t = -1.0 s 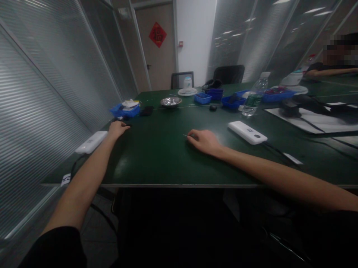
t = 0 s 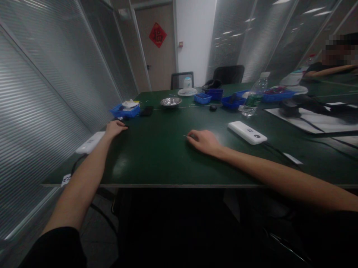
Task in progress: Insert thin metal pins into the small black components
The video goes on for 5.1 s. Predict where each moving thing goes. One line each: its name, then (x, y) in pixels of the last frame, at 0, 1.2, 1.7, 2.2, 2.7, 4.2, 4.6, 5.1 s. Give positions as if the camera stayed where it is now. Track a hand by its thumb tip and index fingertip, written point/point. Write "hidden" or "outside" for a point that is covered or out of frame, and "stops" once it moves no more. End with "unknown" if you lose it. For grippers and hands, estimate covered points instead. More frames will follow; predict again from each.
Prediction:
small black component: (126, 127) (127, 127) (126, 127) (125, 127) (128, 127) (178, 142) stops
thin metal pin: (186, 136) (185, 136) (185, 136) (185, 136) (185, 137) (182, 141) (181, 142) (185, 136)
left hand: (127, 128)/(124, 127) (128, 127)/(126, 125) (127, 126)/(126, 124) (125, 127)/(125, 125) (128, 127)/(126, 126) (175, 142)/(178, 140) (175, 143)/(179, 142) (176, 145)/(179, 136)
right hand: (189, 138)/(189, 137) (188, 138)/(189, 138) (188, 139)/(189, 138) (188, 139)/(189, 138) (188, 139)/(189, 138) (186, 145)/(184, 141) (185, 145)/(182, 142) (188, 138)/(187, 137)

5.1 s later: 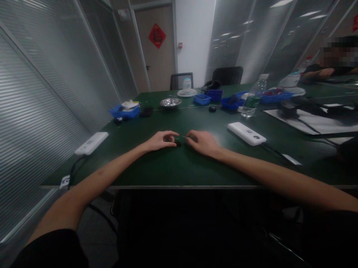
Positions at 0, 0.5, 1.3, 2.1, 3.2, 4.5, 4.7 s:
small black component: (178, 144) (178, 140) (124, 126) hidden hidden (157, 133) (171, 143)
thin metal pin: (185, 137) (184, 137) (184, 138) (183, 138) (183, 138) (181, 140) (178, 143)
left hand: (176, 146)/(179, 137) (175, 142)/(178, 139) (122, 128)/(123, 125) (121, 127)/(123, 125) (124, 127)/(125, 125) (154, 135)/(158, 129) (168, 144)/(173, 137)
right hand: (187, 139)/(187, 138) (188, 139)/(188, 138) (188, 140)/(187, 139) (187, 141)/(187, 139) (187, 141)/(187, 139) (186, 144)/(184, 140) (184, 147)/(182, 142)

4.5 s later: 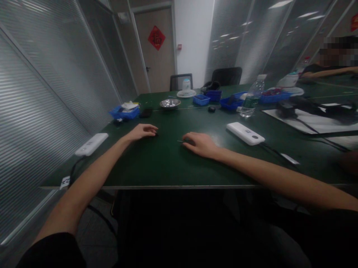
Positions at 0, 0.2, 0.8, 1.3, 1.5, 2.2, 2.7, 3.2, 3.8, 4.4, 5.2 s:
small black component: (157, 133) (171, 144) (174, 146) (175, 146) (177, 146) (175, 146) (174, 146) (176, 146) stops
thin metal pin: (180, 141) (177, 144) (179, 145) (178, 145) (179, 145) (180, 140) (178, 145) (182, 140) (185, 135) stops
left hand: (154, 135)/(157, 130) (167, 144)/(173, 138) (172, 147)/(174, 145) (172, 147)/(176, 145) (174, 148)/(178, 146) (172, 147)/(174, 143) (172, 147)/(172, 144) (173, 147)/(176, 146) (176, 148)/(181, 140) (175, 143)/(181, 141) (174, 146)/(180, 143)
right hand: (185, 145)/(183, 140) (184, 148)/(181, 143) (185, 149)/(182, 145) (184, 150)/(180, 145) (183, 150)/(180, 145) (185, 144)/(183, 140) (184, 149)/(182, 145) (181, 148)/(176, 143) (189, 138)/(189, 136) stops

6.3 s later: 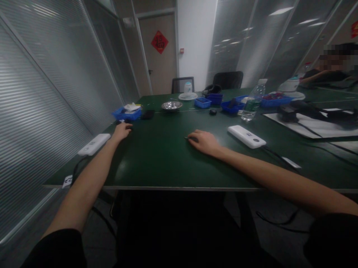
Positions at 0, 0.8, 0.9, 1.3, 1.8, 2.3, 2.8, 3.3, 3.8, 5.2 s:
small black component: (130, 130) (129, 130) (129, 130) (129, 129) (128, 130) (164, 138) (176, 146) (176, 147) (175, 146) (168, 152)
thin metal pin: (187, 138) (186, 138) (186, 138) (186, 138) (186, 138) (183, 141) (181, 144) (180, 146) (179, 145) (183, 140)
left hand: (131, 130)/(133, 127) (129, 131)/(130, 126) (129, 131)/(129, 126) (128, 131)/(131, 126) (128, 129)/(127, 128) (162, 138)/(163, 137) (174, 146)/(177, 145) (174, 147)/(177, 146) (173, 146)/(178, 146) (166, 151)/(167, 149)
right hand: (190, 140)/(188, 138) (190, 141)/(188, 138) (190, 141)/(188, 138) (190, 141)/(188, 138) (190, 141)/(188, 138) (188, 144)/(185, 141) (187, 148)/(183, 145) (186, 151)/(182, 147) (185, 150)/(181, 146) (187, 143)/(185, 141)

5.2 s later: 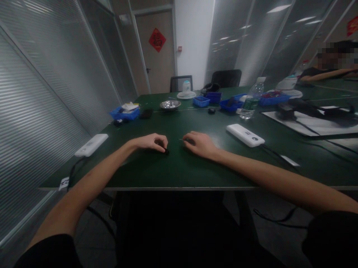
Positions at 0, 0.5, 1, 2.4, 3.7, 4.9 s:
small black component: (167, 152) (147, 133) (125, 129) (173, 145) (174, 146) (177, 149)
left hand: (164, 151)/(166, 149) (145, 134)/(145, 132) (126, 130)/(126, 128) (170, 145)/(172, 142) (173, 144)/(175, 145) (175, 151)/(177, 148)

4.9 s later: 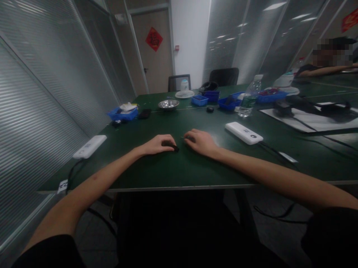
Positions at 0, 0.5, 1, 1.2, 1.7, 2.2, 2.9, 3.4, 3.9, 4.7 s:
small black component: (176, 149) (147, 132) (129, 130) (129, 130) (130, 130) (130, 130) (131, 130) (140, 130) (174, 145) (175, 146)
thin metal pin: (183, 138) (182, 138) (182, 139) (182, 138) (182, 139) (181, 139) (182, 139) (181, 140) (178, 142) (177, 145)
left hand: (174, 151)/(176, 148) (145, 135)/(146, 132) (123, 135)/(122, 133) (123, 132)/(122, 132) (130, 129)/(129, 129) (130, 128)/(128, 128) (131, 130)/(129, 129) (140, 130)/(140, 129) (172, 145)/(174, 143) (173, 145)/(176, 145)
right hand: (186, 140)/(185, 138) (186, 141)/(185, 139) (185, 142)/(184, 139) (185, 142)/(184, 139) (185, 142)/(184, 140) (185, 142)/(184, 140) (185, 142)/(184, 140) (185, 143)/(183, 140) (184, 146)/(181, 143) (183, 149)/(179, 145)

